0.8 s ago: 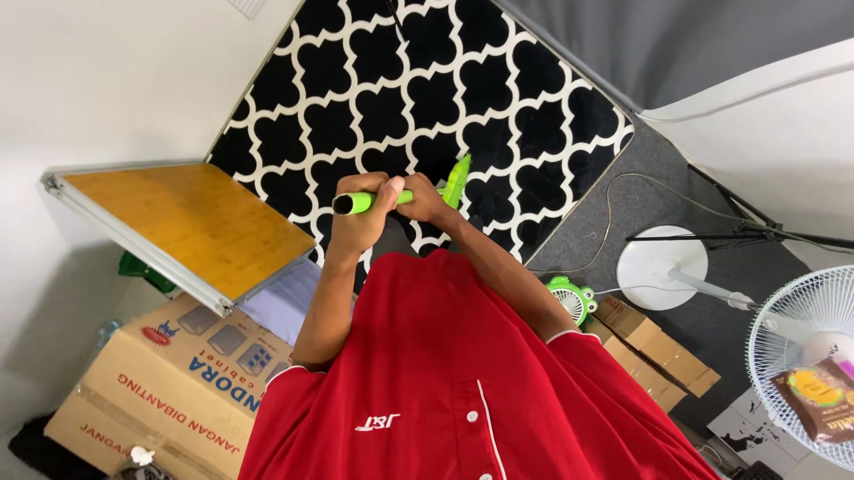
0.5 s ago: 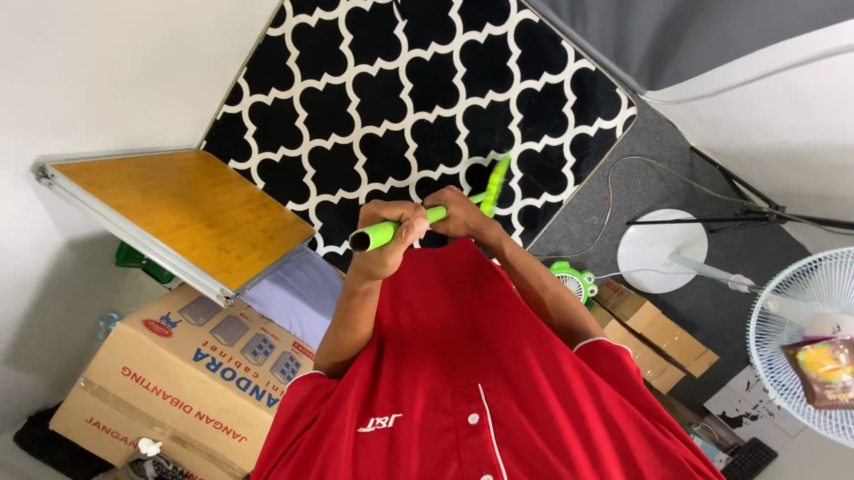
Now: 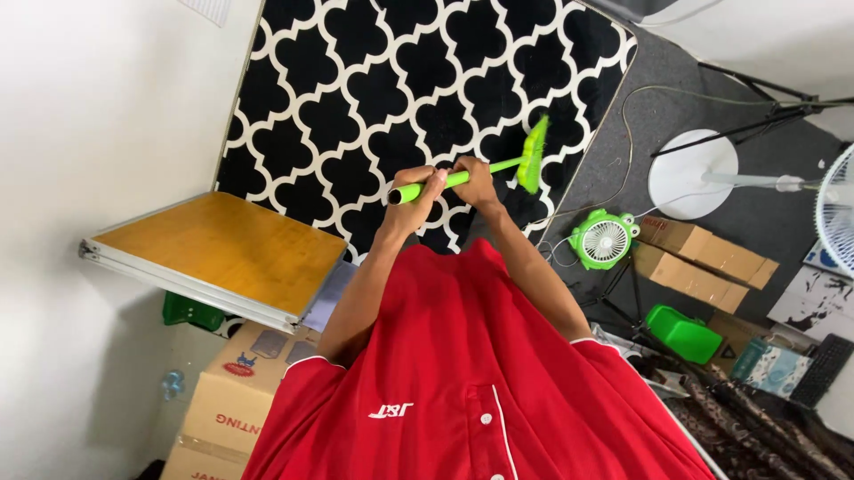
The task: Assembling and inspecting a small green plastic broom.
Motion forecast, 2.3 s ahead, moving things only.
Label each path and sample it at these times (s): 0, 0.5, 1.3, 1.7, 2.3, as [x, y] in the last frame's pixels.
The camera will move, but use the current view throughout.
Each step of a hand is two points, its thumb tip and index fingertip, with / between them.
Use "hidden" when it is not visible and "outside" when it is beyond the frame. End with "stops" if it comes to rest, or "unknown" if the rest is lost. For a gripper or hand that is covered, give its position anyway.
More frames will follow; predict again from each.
green plastic broom: [491, 168] [437, 177] [535, 188] [454, 240] [548, 239]
left hand: [445, 174]/[435, 197] [447, 202]/[420, 217] [524, 190]/[519, 198] [550, 285]/[524, 289] [523, 260]/[512, 266]
right hand: [445, 172]/[455, 173] [398, 177]/[415, 183] [497, 184]/[496, 179] [459, 234]/[443, 224] [508, 235]/[514, 225]

